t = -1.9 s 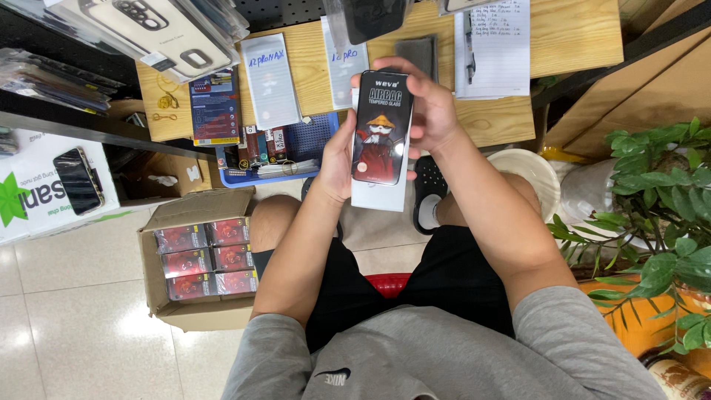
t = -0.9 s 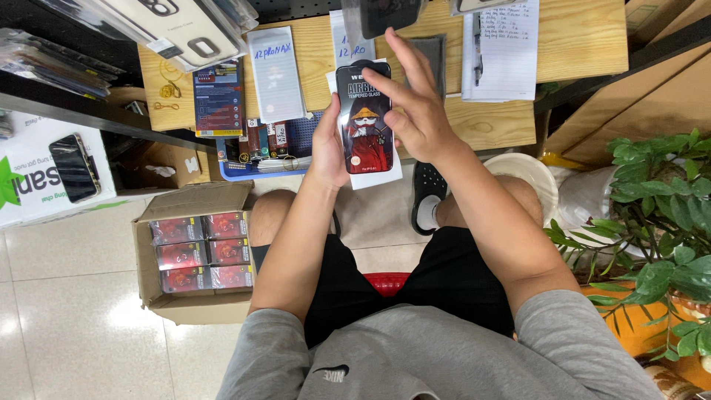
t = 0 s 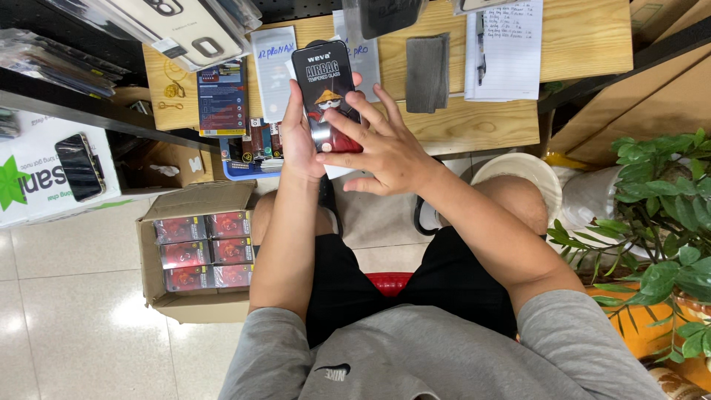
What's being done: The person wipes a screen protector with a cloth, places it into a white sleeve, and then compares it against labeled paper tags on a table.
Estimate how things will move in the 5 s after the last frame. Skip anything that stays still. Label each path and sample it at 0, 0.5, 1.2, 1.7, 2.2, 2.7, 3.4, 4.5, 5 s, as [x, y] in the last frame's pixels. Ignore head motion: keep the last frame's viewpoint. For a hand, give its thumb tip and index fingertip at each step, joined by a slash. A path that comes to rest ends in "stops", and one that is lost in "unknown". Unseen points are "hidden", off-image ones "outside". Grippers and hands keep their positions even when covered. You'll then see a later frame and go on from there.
tempered glass screen protector with printed backing: [329, 97] [363, 121] [347, 114] [371, 131] [365, 130] [358, 126] [315, 104] [318, 102] [325, 103]
white paper sleeve: [337, 169] [364, 180] [350, 179] [364, 187] [361, 183] [363, 185] [347, 151] [338, 147] [330, 139]
left hand: [292, 82]/[354, 78] [337, 97]/[375, 98] [313, 88]/[364, 84] [349, 100]/[375, 92] [333, 100]/[377, 93] [328, 94]/[371, 91] [284, 79]/[323, 64] [276, 80]/[286, 55] [290, 75]/[295, 53]
right hand: [340, 190]/[316, 157] [378, 123]/[365, 68] [347, 174]/[324, 128] [376, 136]/[359, 78] [375, 132]/[361, 76] [392, 121]/[376, 64] [367, 168]/[337, 123] [354, 185]/[328, 146] [361, 183]/[333, 147]

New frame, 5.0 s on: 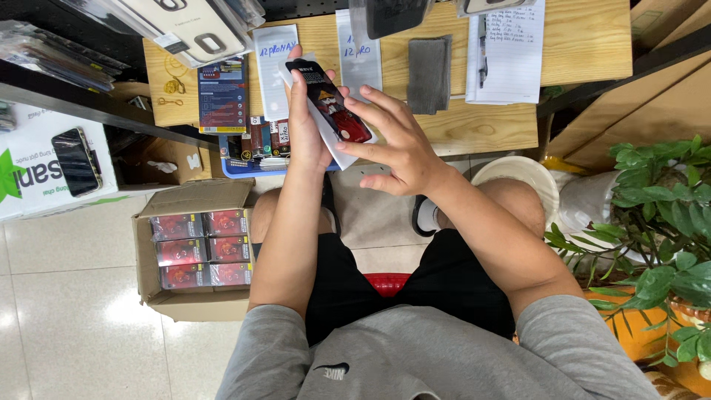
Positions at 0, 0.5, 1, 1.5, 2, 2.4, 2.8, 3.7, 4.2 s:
tempered glass screen protector with printed backing: [328, 102] [348, 105] [375, 123] [375, 120] [378, 115] [411, 110] [421, 113] stops
white paper sleeve: [332, 139] [347, 137] [362, 120] [364, 111] [364, 112] [351, 98] [346, 101] [363, 105] [365, 105]
left hand: [294, 73]/[298, 52] [323, 85]/[337, 56] [384, 123]/[358, 61] [391, 134]/[347, 57] [403, 139]/[356, 63] [369, 107]/[335, 59] [363, 100]/[336, 62] [379, 114]/[368, 72] [381, 114]/[370, 72]
right hand: [364, 183]/[336, 146] [371, 155]/[344, 120] [402, 129]/[367, 95] [407, 115]/[377, 77] [384, 123]/[376, 73] [448, 75]/[395, 59] [464, 66]/[397, 61] [457, 70]/[394, 66] [456, 67]/[394, 66]

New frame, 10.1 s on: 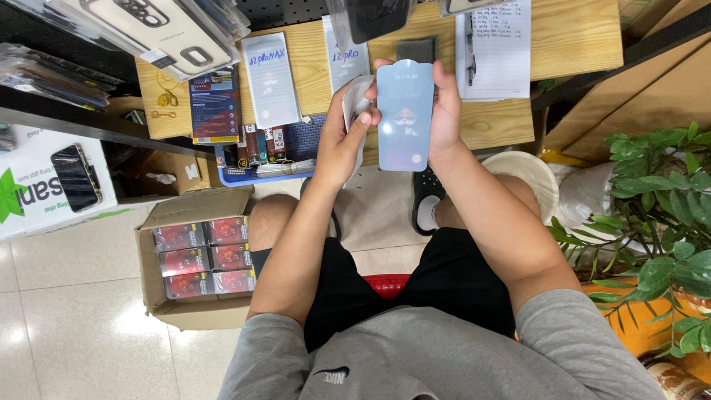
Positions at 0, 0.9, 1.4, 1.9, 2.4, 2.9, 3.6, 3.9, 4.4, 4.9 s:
tempered glass screen protector with printed backing: [404, 116] [405, 115] [405, 115] [405, 116] [404, 116] [401, 115] [367, 101] [363, 116] [334, 115] [337, 118]
white paper sleeve: [355, 108] [356, 108] [357, 107] [357, 108] [357, 108] [356, 107] [363, 111] [363, 172] [353, 175] [352, 178]
gray cleaning cloth: [417, 49] [417, 49] [417, 49] [417, 49] [417, 49] [417, 49] [417, 49] [417, 49] [414, 60] [399, 85]
left hand: [366, 113]/[363, 82] [366, 114]/[366, 82] [366, 114]/[365, 82] [367, 114]/[366, 83] [367, 114]/[367, 84] [363, 110]/[367, 83] [373, 115]/[369, 82] [355, 107]/[362, 78] [301, 100]/[347, 84] [305, 105]/[355, 91]
right hand: [437, 64]/[376, 66] [439, 65]/[376, 66] [439, 66]/[376, 66] [438, 68]/[376, 66] [438, 68]/[377, 66] [431, 70]/[375, 66] [368, 98]/[374, 64] [383, 78]/[373, 60] [401, 83]/[415, 67] [402, 79]/[453, 41]

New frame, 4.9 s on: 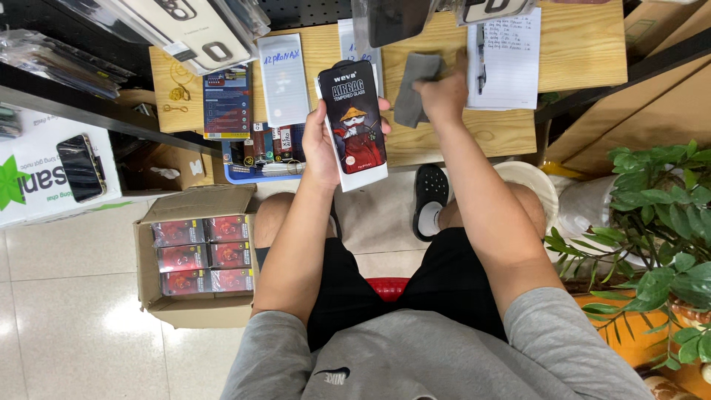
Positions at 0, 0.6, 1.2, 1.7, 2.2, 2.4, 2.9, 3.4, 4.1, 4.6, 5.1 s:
tempered glass screen protector with printed backing: [353, 118] [347, 112] [358, 113] [334, 100] [359, 116] [385, 127] [331, 105] [384, 129] [379, 137] [359, 113] [325, 100]
white paper sleeve: [364, 177] [355, 171] [365, 175] [342, 165] [366, 175] [382, 182] [346, 169] [380, 183] [377, 184] [363, 180] [332, 171]
gray cleaning cloth: [414, 89] [397, 92] [380, 101] [376, 142] [396, 108] [423, 82] [369, 131] [414, 83] [392, 90] [360, 127] [345, 152]
left hand: [323, 103]/[372, 93] [322, 94]/[362, 85] [338, 96]/[368, 86] [309, 87]/[349, 79] [341, 97]/[368, 92] [368, 114]/[388, 105] [300, 98]/[343, 84] [374, 115]/[386, 96] [367, 107]/[392, 103] [328, 104]/[353, 104] [288, 85]/[342, 79]
right hand: [414, 84]/[464, 50] [407, 74]/[407, 68] [361, 124]/[350, 109] [371, 126]/[387, 147] [376, 100]/[399, 98] [411, 70]/[429, 75] [357, 133]/[376, 128] [410, 80]/[423, 88] [379, 97]/[403, 90] [343, 143]/[363, 126] [330, 162]/[355, 146]

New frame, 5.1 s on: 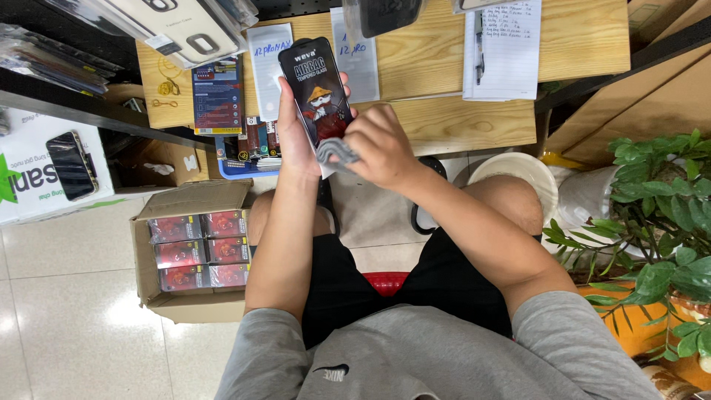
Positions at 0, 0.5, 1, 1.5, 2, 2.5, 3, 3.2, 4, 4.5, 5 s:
tempered glass screen protector with printed backing: [318, 96] [368, 132] [361, 133] [357, 132] [338, 107] [364, 134] [328, 92] [317, 96] [323, 102] [358, 124] [343, 114]
white paper sleeve: [327, 169] [368, 175] [367, 181] [365, 179] [355, 167] [367, 180] [341, 175] [285, 86] [342, 160] [364, 179] [349, 176]
gray cleaning cloth: [337, 154] [372, 86] [361, 88] [360, 89] [380, 82] [362, 87] [349, 119] [342, 130] [382, 103] [363, 79] [359, 100]
left hand: [280, 81]/[335, 74] [354, 92]/[371, 74] [342, 99]/[364, 79] [330, 93]/[359, 80] [302, 88]/[348, 77] [345, 97]/[374, 87] [302, 81]/[350, 77] [276, 81]/[334, 74] [293, 81]/[307, 48] [334, 96]/[367, 78] [306, 84]/[354, 71]
right hand: [324, 160]/[350, 143] [369, 90]/[373, 71] [379, 101]/[361, 78] [382, 101]/[361, 78] [394, 83]/[393, 69] [376, 93]/[366, 72] [336, 144]/[323, 133] [336, 155]/[317, 149] [389, 100]/[385, 102] [382, 92]/[369, 67] [348, 127]/[327, 112]

